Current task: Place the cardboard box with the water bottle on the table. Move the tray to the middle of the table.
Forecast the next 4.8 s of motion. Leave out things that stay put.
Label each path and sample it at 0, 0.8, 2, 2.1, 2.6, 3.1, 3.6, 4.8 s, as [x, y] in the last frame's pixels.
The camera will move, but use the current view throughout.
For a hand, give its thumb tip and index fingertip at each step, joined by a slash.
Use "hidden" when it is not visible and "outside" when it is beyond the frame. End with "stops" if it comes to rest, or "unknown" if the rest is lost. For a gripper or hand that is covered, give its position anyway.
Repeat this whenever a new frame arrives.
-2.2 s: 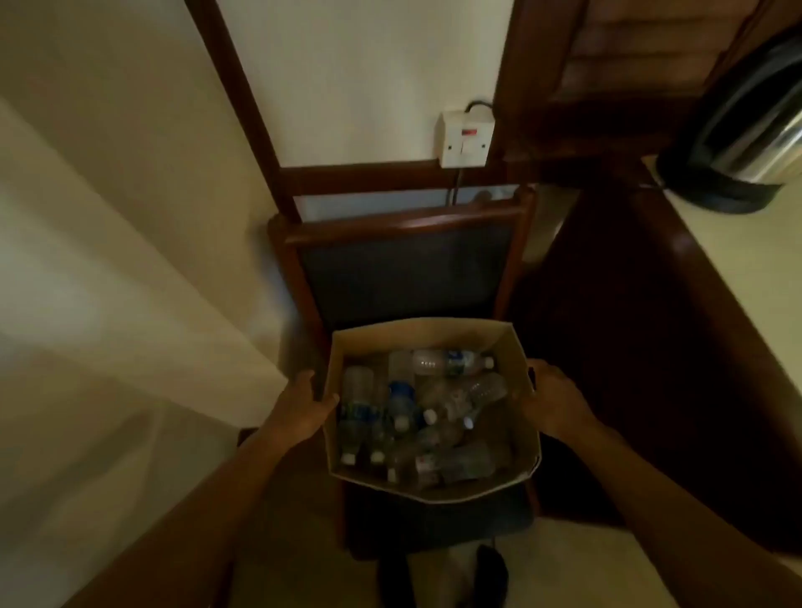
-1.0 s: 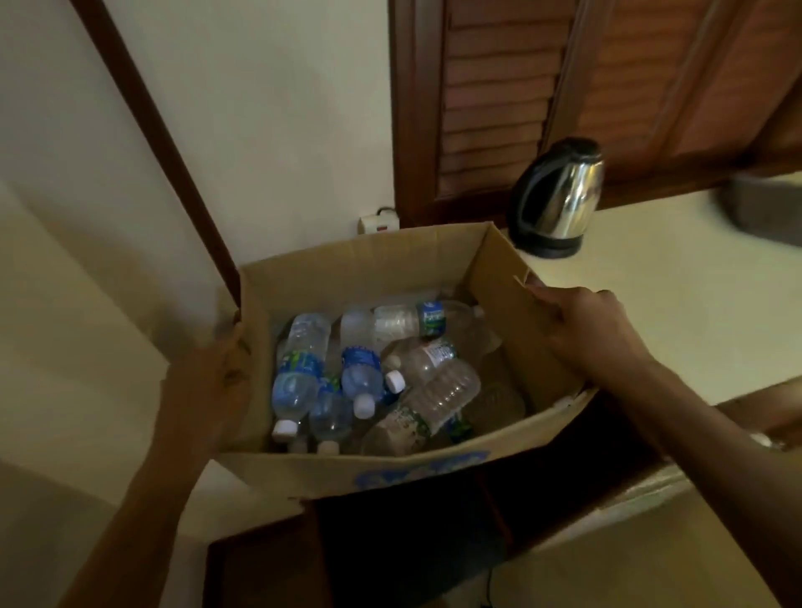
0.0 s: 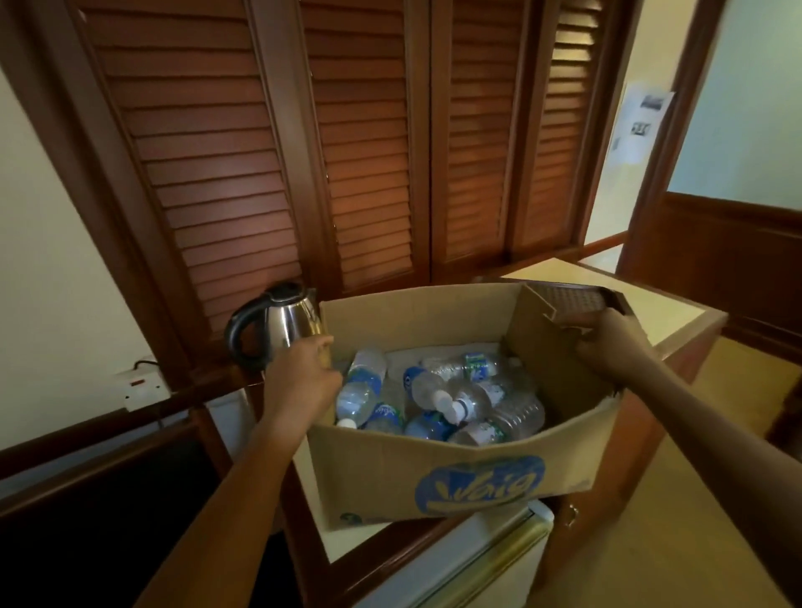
cardboard box: [457, 401] [451, 355] [456, 343] stops
dark brown tray: [583, 303] [583, 303] [540, 314] [546, 317] [566, 324] [559, 320] [545, 310] [555, 302]
water bottle with blue-green label: [361, 386] [361, 386] [361, 386] [361, 386] [361, 386] [361, 386] [361, 386] [359, 361]
water bottle with blue OK label: [426, 386] [426, 386] [426, 386] [426, 386] [426, 386] [426, 386] [426, 386] [407, 352]
left hand: [330, 371]/[334, 331] [342, 321]/[336, 302] [463, 346]/[445, 320] [537, 326]/[533, 307] [607, 327]/[600, 309] [577, 341]/[549, 333] [560, 337]/[536, 330] [410, 333]/[391, 319]
right hand: [582, 342]/[563, 330] [551, 300]/[534, 274] [574, 338]/[553, 329] [582, 339]/[561, 329] [657, 348]/[631, 340] [657, 313]/[642, 302] [630, 302]/[615, 296] [463, 337]/[425, 326]

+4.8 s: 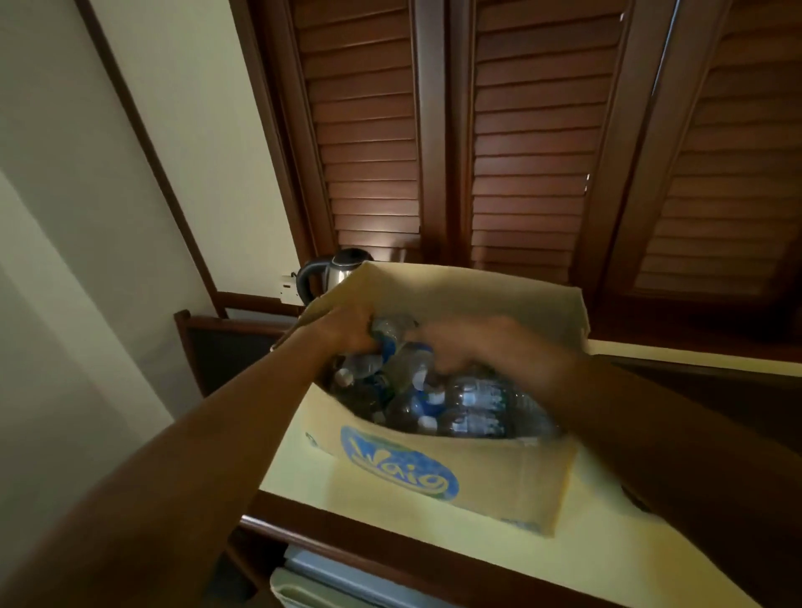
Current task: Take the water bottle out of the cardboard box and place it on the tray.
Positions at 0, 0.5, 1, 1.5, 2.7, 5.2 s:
water bottle with blue-green label: [373, 349] [385, 338] [448, 241] [675, 309] [643, 359] [658, 340]
water bottle with blue OK label: [411, 366] [442, 334] [572, 236] [775, 363] [702, 361] [727, 349]
water bottle with blue-green label: hidden hidden hidden hidden [426, 389] [450, 313]
left hand: [379, 346]/[378, 323] [376, 334]/[373, 310] [475, 174]/[460, 179] [745, 250]/[707, 245] [676, 378]/[642, 338] unknown
right hand: [429, 385]/[405, 348] [441, 321]/[439, 311] [630, 158]/[633, 144] [782, 297]/[794, 294] [702, 387]/[713, 359] [481, 322]/[477, 292]

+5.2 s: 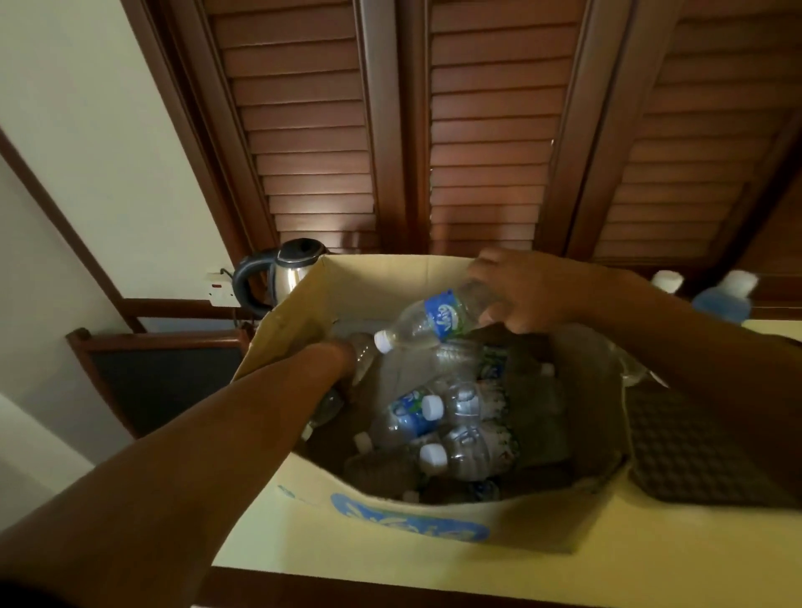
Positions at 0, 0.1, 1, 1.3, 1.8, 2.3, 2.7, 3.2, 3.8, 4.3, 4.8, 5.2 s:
water bottle with blue-green label: hidden [343, 372] [731, 364] [688, 402] [711, 404] [724, 400] [668, 381] [657, 376] [681, 365] stops
water bottle with blue-green label: [441, 316] [472, 288] [788, 378] [766, 410] [760, 396] [751, 389] [725, 379] [712, 372] [744, 372] stops
water bottle with white label: [482, 449] [482, 449] [482, 449] [482, 449] [482, 449] [482, 449] [482, 449] [482, 449] [482, 449] [482, 449] [474, 429] [490, 306]
water bottle with white label: [482, 401] [482, 401] hidden hidden hidden hidden hidden hidden hidden hidden [479, 382] [587, 266]
right hand: [479, 324]/[465, 287] [512, 304]/[507, 261] [774, 426]/[783, 391] [743, 446]/[771, 404] [741, 434]/[764, 398] [734, 431]/[750, 396] [718, 422]/[733, 384] [714, 429]/[720, 386] [793, 358]/outside [501, 376]/[475, 345] [487, 404]/[461, 367] [597, 265]/[606, 226]

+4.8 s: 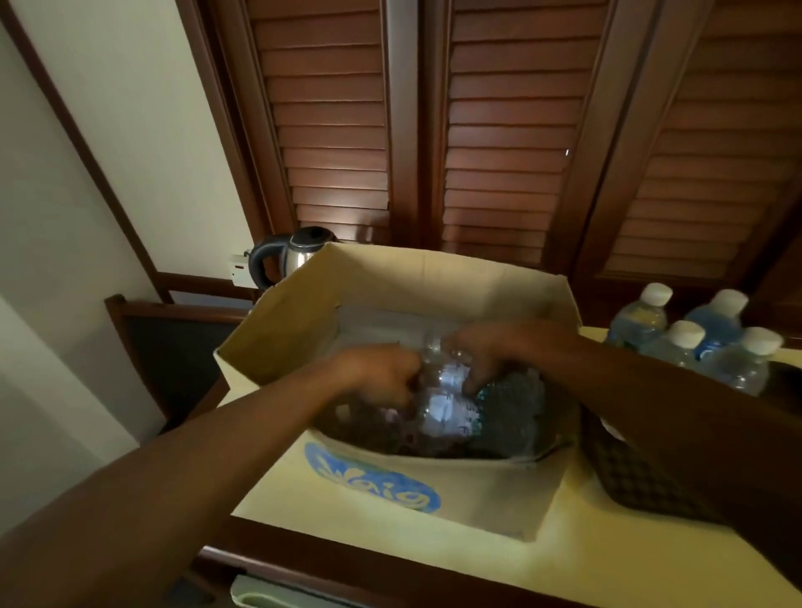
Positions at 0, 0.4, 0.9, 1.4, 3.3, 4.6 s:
water bottle with white label: [445, 414] [460, 294] outside outside hidden hidden
water bottle with white label: [461, 374] [561, 265] outside outside hidden outside
water bottle with blue OK label: hidden [412, 390] hidden hidden [398, 397] outside
water bottle with blue-green label: hidden [506, 363] hidden hidden [466, 358] outside
left hand: [407, 414]/[410, 408] [500, 243]/[485, 234] outside outside [337, 412]/[335, 397] outside
right hand: [465, 394]/[447, 359] [566, 265]/[583, 230] outside outside [485, 378]/[481, 354] outside

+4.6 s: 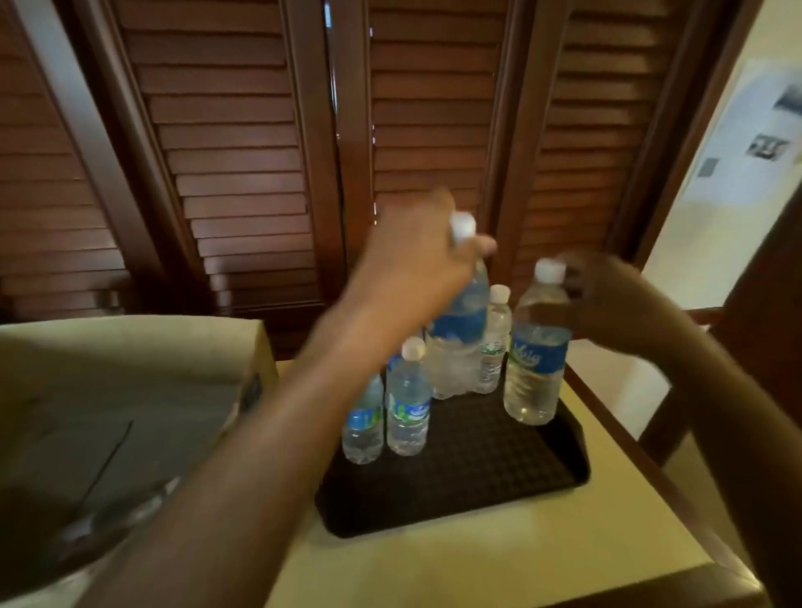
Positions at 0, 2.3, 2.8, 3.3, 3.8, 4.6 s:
water bottle with blue OK label: [457, 311] hidden [470, 377] stops
water bottle with blue-green label: [538, 345] hidden hidden [519, 390] stops
water bottle with white label: [119, 520] hidden [55, 408] [110, 238] [377, 426] [370, 442]
water bottle with blue-green label: hidden hidden [134, 432] [314, 295] [441, 441] [429, 450]

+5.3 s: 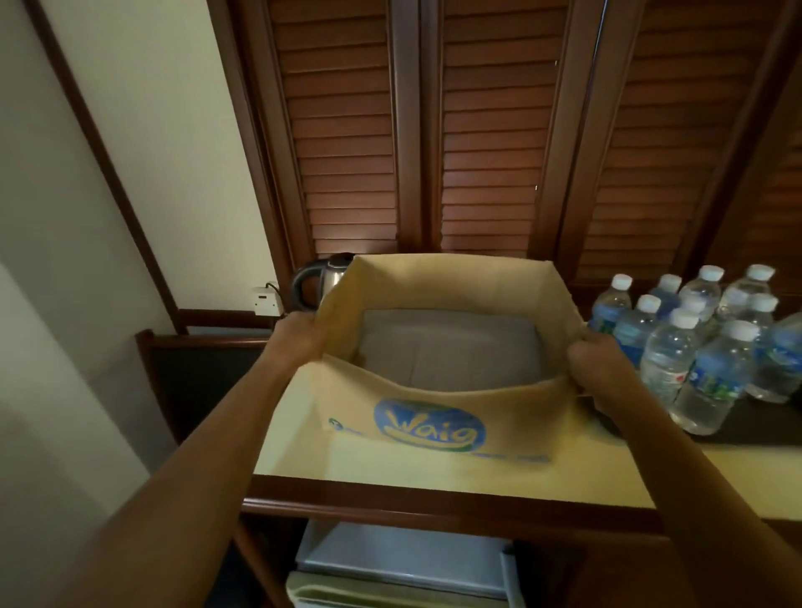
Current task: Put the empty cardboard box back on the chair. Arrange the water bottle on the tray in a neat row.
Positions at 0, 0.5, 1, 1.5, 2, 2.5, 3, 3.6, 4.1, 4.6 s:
cardboard box: [445, 357] [263, 237] [89, 319] [134, 413] [188, 456] [182, 461] [182, 461] hidden hidden hidden
left hand: [320, 327]/[324, 341] [68, 286]/[89, 285] outside [19, 427]/[34, 418] [109, 473]/[113, 476] [136, 429]/[142, 422] [267, 359]/[275, 347] [570, 360]/[573, 344] [668, 410]/[640, 367] [683, 409]/[641, 380]
right hand: [573, 353]/[563, 348] [421, 244]/[400, 207] [210, 313]/[231, 288] [212, 410]/[219, 409] [242, 466]/[249, 462] [229, 446]/[249, 430] [315, 396]/[328, 368] [680, 434]/[690, 404] [692, 407]/[727, 385] [727, 409]/[726, 377]

